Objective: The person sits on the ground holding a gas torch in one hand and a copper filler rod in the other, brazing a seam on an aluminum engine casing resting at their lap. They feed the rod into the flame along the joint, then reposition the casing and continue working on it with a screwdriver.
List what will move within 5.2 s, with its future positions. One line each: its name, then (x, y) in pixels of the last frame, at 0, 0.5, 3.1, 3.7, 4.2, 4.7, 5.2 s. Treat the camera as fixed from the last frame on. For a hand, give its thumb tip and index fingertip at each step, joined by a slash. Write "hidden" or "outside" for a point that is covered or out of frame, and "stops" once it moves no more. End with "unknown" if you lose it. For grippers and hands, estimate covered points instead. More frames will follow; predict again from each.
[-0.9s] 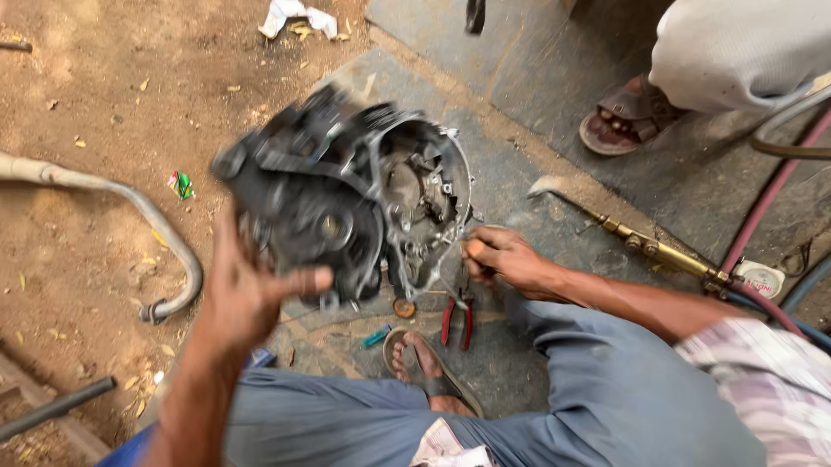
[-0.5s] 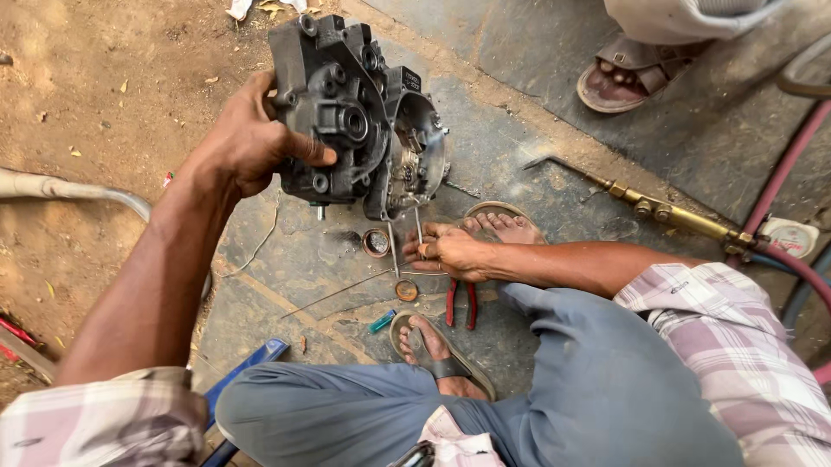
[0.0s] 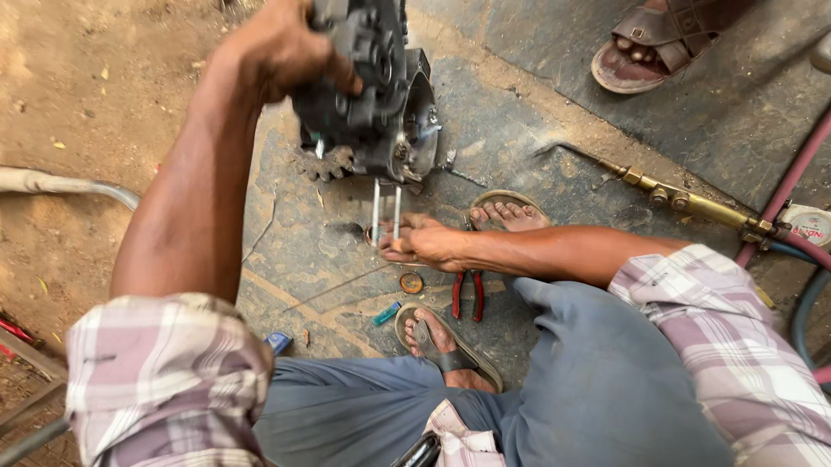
black aluminum engine casing: (370, 91) (368, 104) (384, 118) (380, 97) (367, 94) stops
red-handled pliers: (469, 288) (469, 288) (471, 282) (547, 131) (536, 112) (479, 56) (451, 31)
left hand: (360, 82)/(348, 44) (392, 57)/(379, 51) (384, 76)/(361, 36) (363, 69)/(324, 14) (345, 66)/outside (341, 67)/(304, 11) (348, 60)/outside
right hand: (386, 243)/(376, 228) (378, 258)/(371, 254) (500, 266)/(491, 253) (521, 143)/(541, 126) (523, 142)/(537, 105) (511, 61)/(506, 75) (499, 60)/(502, 62)

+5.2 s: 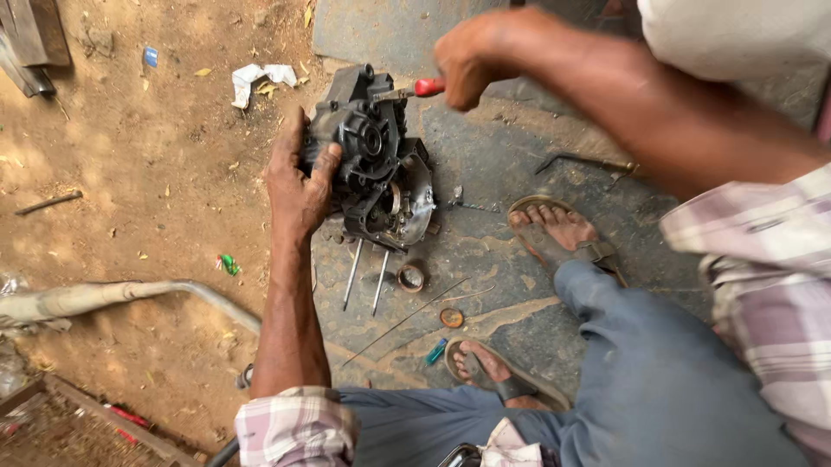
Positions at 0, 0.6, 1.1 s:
red-handled pliers: (422, 88) (446, 91) (438, 97)
left hand: (342, 136)/(299, 92) (394, 310)/(359, 274) (369, 291)/(381, 284)
right hand: (476, 96)/(480, 96) (498, 102)/(461, 82) (489, 108)/(447, 80)

